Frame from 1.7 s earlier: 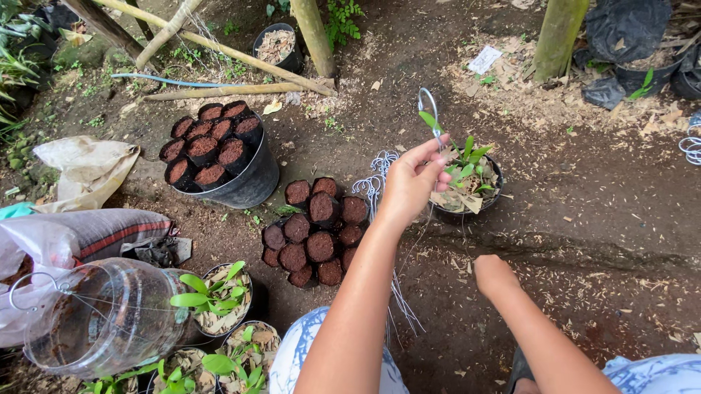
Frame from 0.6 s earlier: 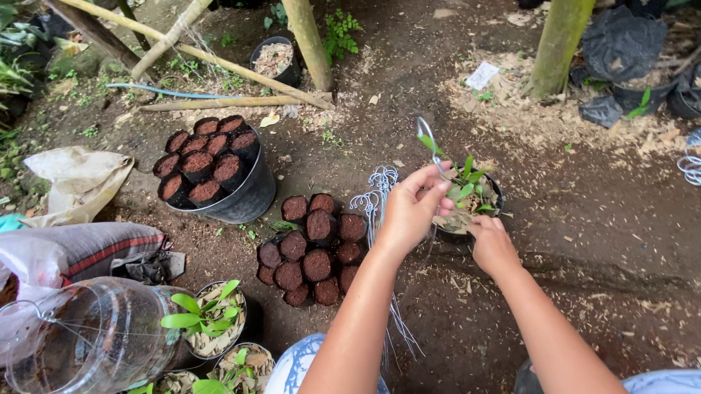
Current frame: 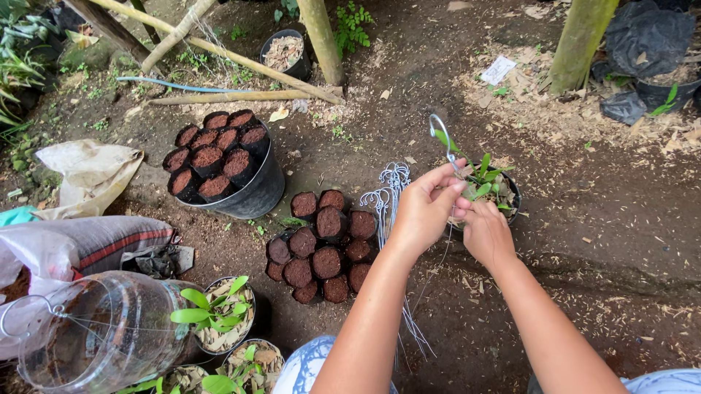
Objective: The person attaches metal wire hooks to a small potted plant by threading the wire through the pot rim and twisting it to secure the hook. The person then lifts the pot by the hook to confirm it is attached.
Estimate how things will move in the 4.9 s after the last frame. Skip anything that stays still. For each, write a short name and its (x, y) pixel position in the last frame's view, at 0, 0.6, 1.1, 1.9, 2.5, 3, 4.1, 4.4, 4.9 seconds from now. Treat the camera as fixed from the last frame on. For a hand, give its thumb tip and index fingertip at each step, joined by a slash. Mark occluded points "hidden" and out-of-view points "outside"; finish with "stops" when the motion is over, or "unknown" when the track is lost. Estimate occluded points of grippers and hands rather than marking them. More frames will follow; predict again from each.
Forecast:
metal wire hanger with hook: (457, 172) (464, 164) (458, 159) (449, 151) (446, 153) (423, 156) (428, 222) stops
small black pot with green plant: (486, 195) (486, 195) (486, 195) (486, 195) (486, 195) (486, 195) (474, 213) stops
left hand: (460, 188)/(465, 162) (468, 187)/(471, 160) (462, 181)/(465, 153) (452, 165)/(451, 137) (449, 166)/(446, 137) (435, 193)/(394, 151) (456, 256)/(465, 253) stops
right hand: (470, 227)/(455, 218) (466, 215)/(459, 206) (494, 252)/(481, 240) (492, 290)/(494, 288) (514, 298)/(512, 292) (476, 267)/(480, 265) stops

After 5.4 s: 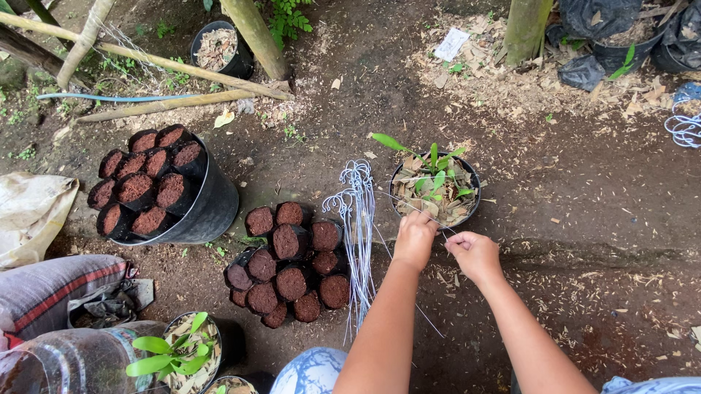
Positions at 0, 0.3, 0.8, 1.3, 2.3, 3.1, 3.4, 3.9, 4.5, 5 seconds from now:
metal wire hanger with hook: (403, 199) (407, 201) (413, 195) (413, 192) (418, 177) (419, 172) stops
left hand: (433, 235)/(436, 230) (433, 234)/(436, 230) (433, 234)/(436, 231) (431, 234)/(436, 229) (426, 213)/(430, 203) (430, 216)/(432, 208) stops
right hand: (449, 246)/(451, 243) (449, 245)/(451, 243) (447, 244)/(449, 242) (447, 244)/(448, 242) (451, 222)/(448, 219) (449, 221)/(449, 220) stops

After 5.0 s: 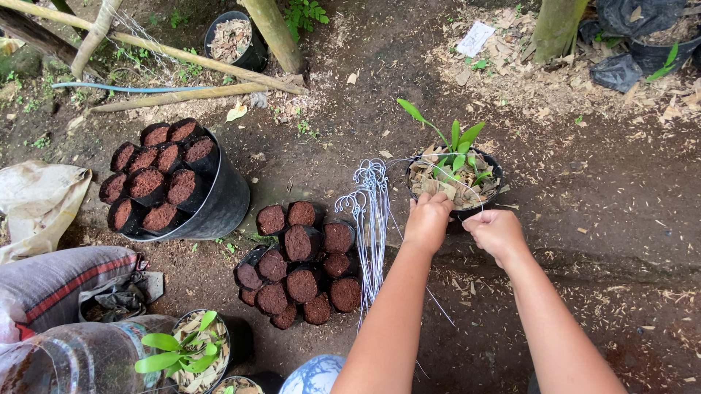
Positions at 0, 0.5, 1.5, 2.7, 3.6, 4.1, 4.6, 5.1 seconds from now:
left hand: (447, 220)/(450, 211) (446, 218)/(451, 210) (450, 209)/(453, 196) (452, 211)/(456, 201) (455, 212)/(458, 202) (453, 214)/(459, 202) (455, 213)/(459, 202) (457, 207)/(460, 191)
right hand: (465, 224)/(465, 226) (465, 221)/(465, 224) (478, 207)/(477, 207) (479, 213)/(476, 209) (479, 214)/(478, 211) (479, 214)/(477, 209) (478, 210)/(477, 208) (475, 207)/(476, 204)

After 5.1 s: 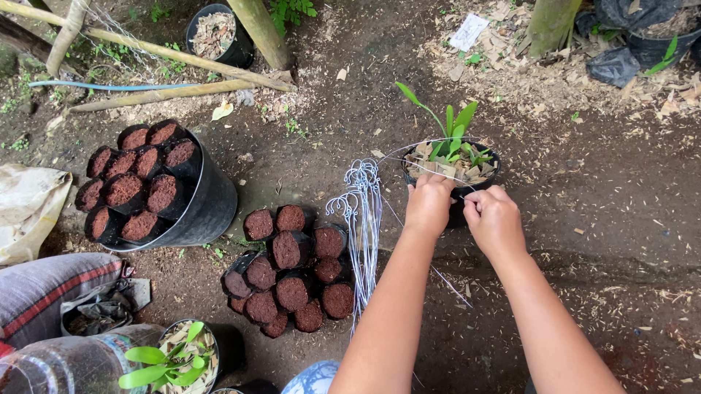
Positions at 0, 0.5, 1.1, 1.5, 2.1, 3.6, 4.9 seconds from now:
left hand: (450, 202)/(452, 186) (450, 204)/(453, 190) (452, 204)/(456, 193) (449, 204)/(454, 195) (448, 206)/(448, 195) (438, 198)/(438, 182) (445, 198)/(447, 182)
right hand: (468, 202)/(469, 199) (470, 204)/(469, 199) (471, 203)/(470, 201) (468, 207)/(467, 204) (470, 215)/(470, 213) (466, 192)/(467, 185) (472, 191)/(470, 186)

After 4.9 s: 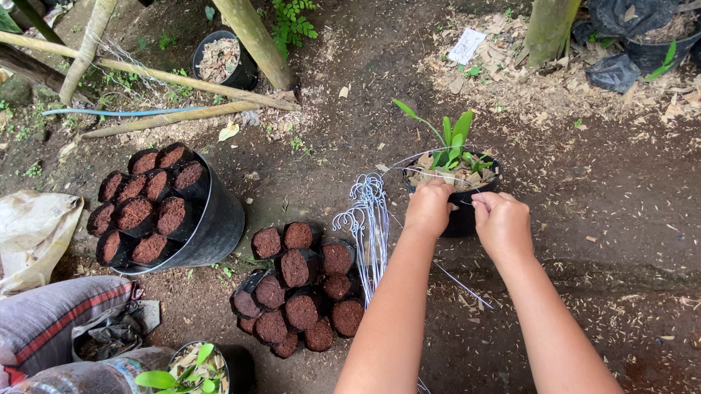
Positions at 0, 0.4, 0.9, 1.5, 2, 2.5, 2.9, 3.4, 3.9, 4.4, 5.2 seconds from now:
metal wire hanger with hook: (425, 171) (427, 170) (427, 168) (428, 169) (429, 174) (433, 168) (433, 169) (433, 169) (436, 167) (429, 180) (412, 195)
left hand: (450, 209)/(452, 193) (453, 209)/(456, 192) (453, 210)/(455, 195) (453, 208)/(457, 192) (457, 211)/(461, 194) (457, 212)/(461, 195) (456, 212)/(460, 199) (456, 212)/(461, 199) (455, 212)/(461, 201) (455, 215)/(462, 199) (455, 225)/(457, 212)
right hand: (477, 202)/(475, 197) (479, 201)/(477, 196) (478, 202)/(477, 197) (477, 206)/(477, 201) (472, 209)/(474, 207) (472, 210)/(475, 206) (473, 210)/(476, 207) (473, 210)/(475, 207) (473, 207)/(475, 207) (469, 219)/(475, 212) (468, 221)/(469, 218)

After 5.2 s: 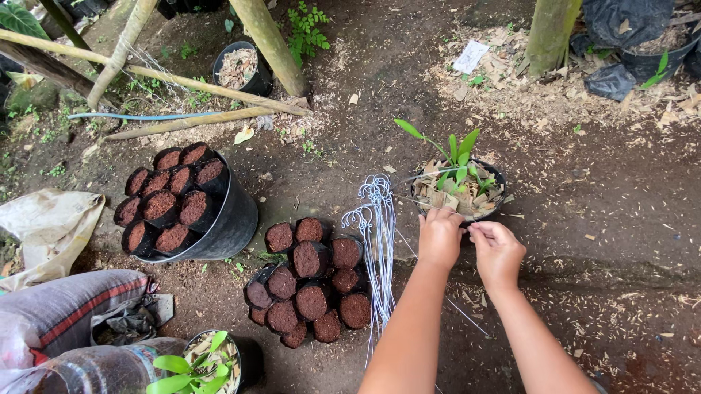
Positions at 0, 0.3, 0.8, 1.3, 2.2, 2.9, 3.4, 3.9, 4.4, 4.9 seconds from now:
left hand: (460, 231)/(462, 219) (461, 235)/(462, 225) (468, 244)/(465, 232) (474, 244)/(468, 238) (476, 247)/(465, 246) (472, 247)/(466, 245) (468, 246)/(466, 243) (467, 245)/(465, 239) (448, 251)/(463, 238) (461, 240)/(463, 223)
right hand: (473, 228)/(474, 225) (474, 235)/(474, 229) (475, 237)/(478, 233) (474, 232)/(474, 228) (474, 226)/(474, 222) (478, 244)/(480, 239) (475, 256)/(474, 247) (468, 251)/(474, 245) (469, 245)/(468, 234) (471, 234)/(473, 227)

